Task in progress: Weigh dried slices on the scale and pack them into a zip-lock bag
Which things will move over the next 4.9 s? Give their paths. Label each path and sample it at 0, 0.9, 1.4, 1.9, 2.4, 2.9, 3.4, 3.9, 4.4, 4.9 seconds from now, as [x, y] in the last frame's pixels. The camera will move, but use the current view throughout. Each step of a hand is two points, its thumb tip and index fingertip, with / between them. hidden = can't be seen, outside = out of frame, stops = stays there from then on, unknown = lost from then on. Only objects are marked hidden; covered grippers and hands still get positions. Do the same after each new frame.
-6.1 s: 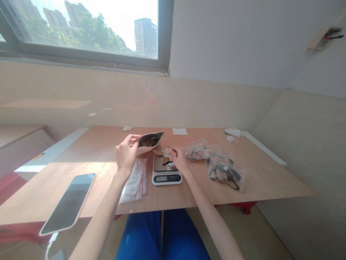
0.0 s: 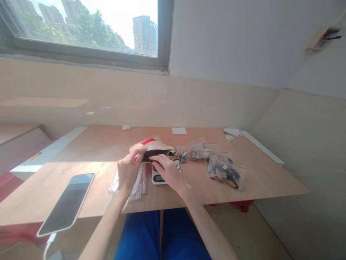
brown paper pouch with red label: [151, 147] [147, 144] [147, 144] [147, 144] [145, 135] [143, 131] stops
clear zip-lock bag: hidden hidden hidden hidden hidden [137, 176] [135, 174] [153, 168] [153, 170] [155, 177]
bunch of dried slices: [173, 156] [166, 157] [163, 160] [168, 160] stops
left hand: [144, 152]/[146, 151] [136, 144]/[137, 140] [137, 143]/[137, 140] [135, 143]/[136, 140] [129, 126]/[122, 124] [136, 161]/[136, 160] [139, 173]/[138, 178] [163, 180]/[161, 185] [159, 181]/[157, 191] [139, 175]/[137, 188]
right hand: [154, 163]/[146, 159] [160, 166]/[154, 164] [166, 152]/[166, 149] [183, 156]/[177, 156] [195, 174]/[189, 173] [195, 175]/[190, 175] [196, 175]/[191, 174] [159, 176]/[157, 180] [160, 176]/[158, 179] [175, 171]/[175, 176]

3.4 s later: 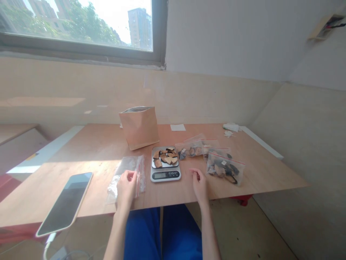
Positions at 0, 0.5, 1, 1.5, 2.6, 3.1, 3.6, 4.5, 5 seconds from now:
clear zip-lock bag: [132, 172] [150, 166] [150, 168] [153, 175] [138, 175] [142, 171] [144, 175] [146, 175] [146, 178]
left hand: [137, 171]/[136, 176] [160, 177]/[159, 182] [157, 179]/[155, 189] [136, 173]/[135, 187] [134, 166]/[135, 173] [140, 166]/[141, 171] [138, 166]/[139, 175] [142, 167]/[143, 174] [143, 167]/[144, 173]
right hand: [195, 171]/[189, 170] [157, 174]/[155, 178] [158, 174]/[156, 177] [173, 169]/[173, 173] [160, 165]/[157, 163] [154, 167]/[151, 166] [171, 162]/[166, 159] [172, 156]/[168, 156] [146, 159]/[143, 158]

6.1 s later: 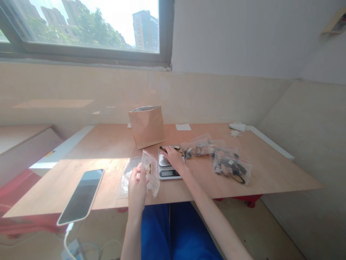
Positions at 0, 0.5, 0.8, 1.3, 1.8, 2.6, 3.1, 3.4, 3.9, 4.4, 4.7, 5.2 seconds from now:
clear zip-lock bag: [151, 173] [156, 176] [159, 179] [156, 175] [157, 175] [158, 175] [157, 176] [157, 172] [159, 170] [157, 169] [160, 166] [169, 176]
bunch of dried slices: [170, 152] [157, 164] [159, 173] [156, 175] [156, 175] [157, 176] [156, 173] [156, 171] [157, 170] [156, 170] [160, 169] [172, 179]
left hand: [146, 165]/[145, 175] [150, 166]/[150, 173] [154, 166]/[152, 175] [150, 167]/[149, 177] [151, 167]/[149, 177] [152, 166]/[151, 176] [152, 165]/[150, 176] [151, 165]/[151, 174] [152, 166]/[154, 173] [146, 166]/[149, 172] [154, 167]/[155, 173] [151, 167]/[147, 164]
right hand: [162, 153]/[163, 151] [151, 160]/[156, 167] [151, 159]/[152, 164] [166, 149]/[161, 146] [175, 155]/[173, 150] [169, 151]/[168, 149] [155, 159]/[155, 157] [154, 169]/[158, 171] [157, 170]/[159, 184] [173, 166]/[167, 162] [163, 181]/[165, 165] [185, 167]/[174, 167]

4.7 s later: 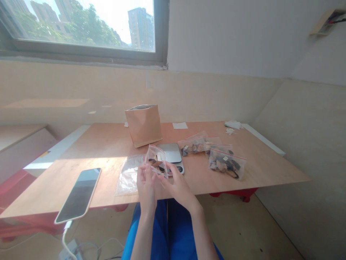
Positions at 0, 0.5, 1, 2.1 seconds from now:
clear zip-lock bag: [157, 163] [166, 172] [169, 175] [170, 175]
bunch of dried slices: [157, 166] [168, 175] [170, 179] [171, 177]
left hand: [151, 164]/[152, 170] [148, 164]/[144, 161] [149, 165]/[150, 166] [148, 165]/[150, 167]
right hand: [160, 177]/[162, 162] [181, 163]/[171, 163] [188, 161]/[183, 163] [191, 162]/[185, 166]

